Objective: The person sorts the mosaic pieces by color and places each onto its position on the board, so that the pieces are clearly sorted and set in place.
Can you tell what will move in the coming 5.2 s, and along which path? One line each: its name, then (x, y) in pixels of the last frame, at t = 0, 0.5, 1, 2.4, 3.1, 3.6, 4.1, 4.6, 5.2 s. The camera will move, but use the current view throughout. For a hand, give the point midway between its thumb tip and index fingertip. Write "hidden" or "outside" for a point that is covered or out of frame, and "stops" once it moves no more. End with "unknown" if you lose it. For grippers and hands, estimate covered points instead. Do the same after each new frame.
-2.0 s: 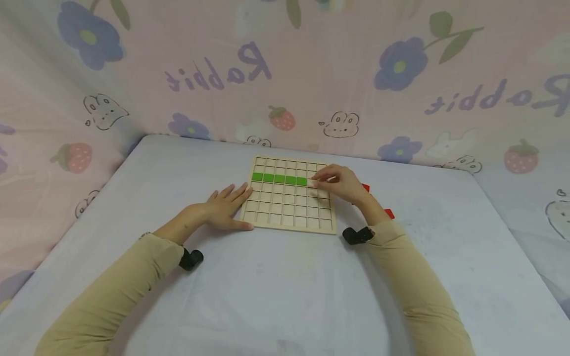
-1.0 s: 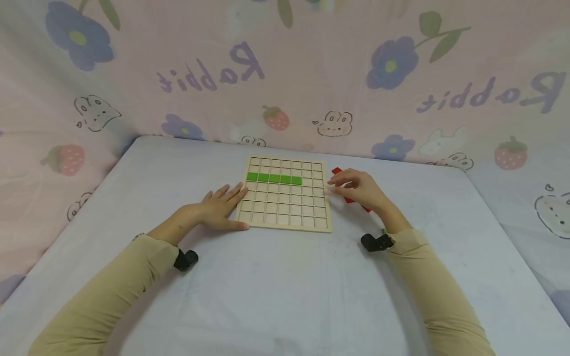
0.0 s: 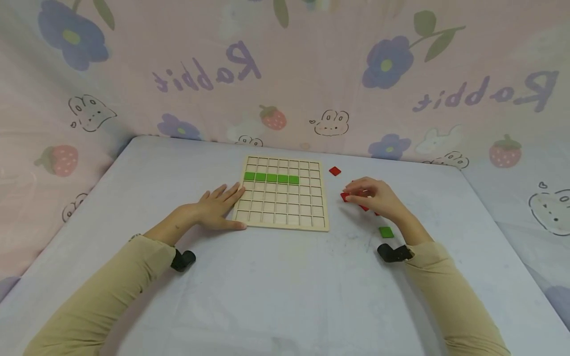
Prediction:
green square tile: (386, 232) (386, 232) (386, 232) (386, 232) (386, 232) (384, 231) (380, 223) (372, 215) (361, 208)
right hand: (350, 195) (357, 198) (368, 203) (386, 228) (389, 234) (387, 233) (383, 224) (375, 216) (362, 208)

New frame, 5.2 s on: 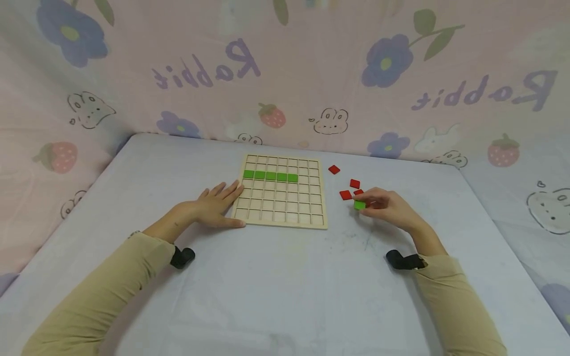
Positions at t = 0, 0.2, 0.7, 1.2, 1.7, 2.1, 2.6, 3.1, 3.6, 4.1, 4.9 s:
green square tile: (360, 206) (355, 203) (345, 198) (337, 193) (329, 186) (323, 182) (316, 179) (308, 176) (303, 177) stops
right hand: (361, 206) (357, 204) (347, 198) (339, 192) (330, 187) (324, 183) (317, 178) (308, 175) (303, 177) (304, 179) (309, 177)

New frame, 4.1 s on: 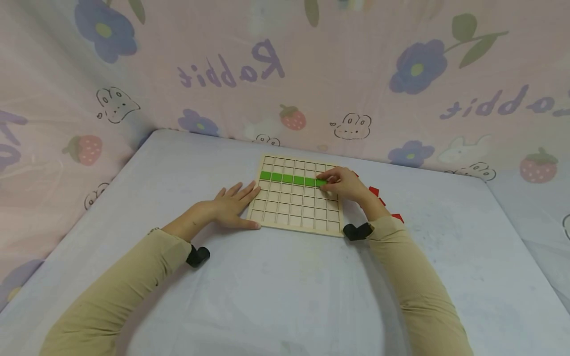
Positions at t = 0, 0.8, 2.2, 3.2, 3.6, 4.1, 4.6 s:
right hand: (322, 183) (327, 182) (357, 191) (368, 199) (368, 203) stops

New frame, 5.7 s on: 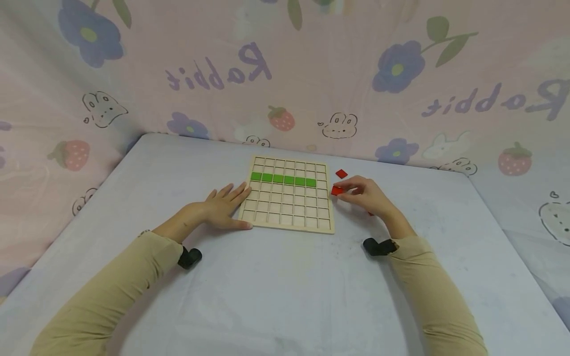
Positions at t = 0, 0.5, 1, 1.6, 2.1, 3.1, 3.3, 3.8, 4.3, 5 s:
red square tile: (337, 191) (328, 189) (319, 186) (306, 184) (296, 182) (278, 180) (272, 180) (264, 182) (259, 183) (256, 184)
right hand: (340, 191) (331, 189) (322, 187) (308, 184) (297, 183) (278, 181) (274, 180) (264, 182) (260, 183) (259, 184)

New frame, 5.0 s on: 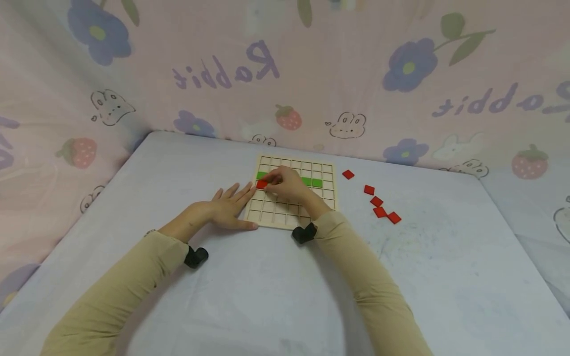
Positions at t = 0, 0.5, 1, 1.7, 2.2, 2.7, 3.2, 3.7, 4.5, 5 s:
right hand: (265, 184) (265, 184) (273, 181) (293, 180) (308, 177) (320, 176) (330, 177) (337, 178) (347, 175) (348, 177)

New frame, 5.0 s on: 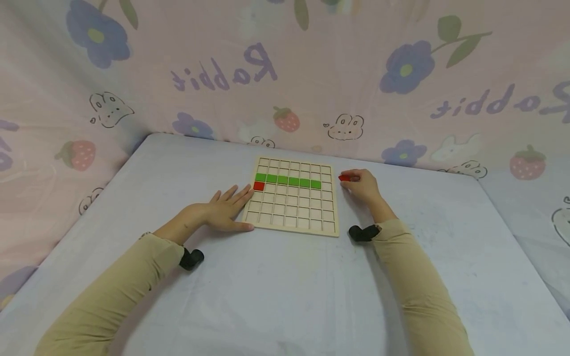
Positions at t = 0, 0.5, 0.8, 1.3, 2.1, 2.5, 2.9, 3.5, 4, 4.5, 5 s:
red square tile: (345, 178) (343, 178) (343, 173) (338, 167) (323, 165) (312, 166) (300, 167) (286, 171) (278, 178) (275, 186) (272, 187)
right hand: (346, 178) (348, 178) (347, 172) (342, 167) (326, 166) (314, 167) (302, 168) (287, 173) (279, 178) (275, 187) (275, 188)

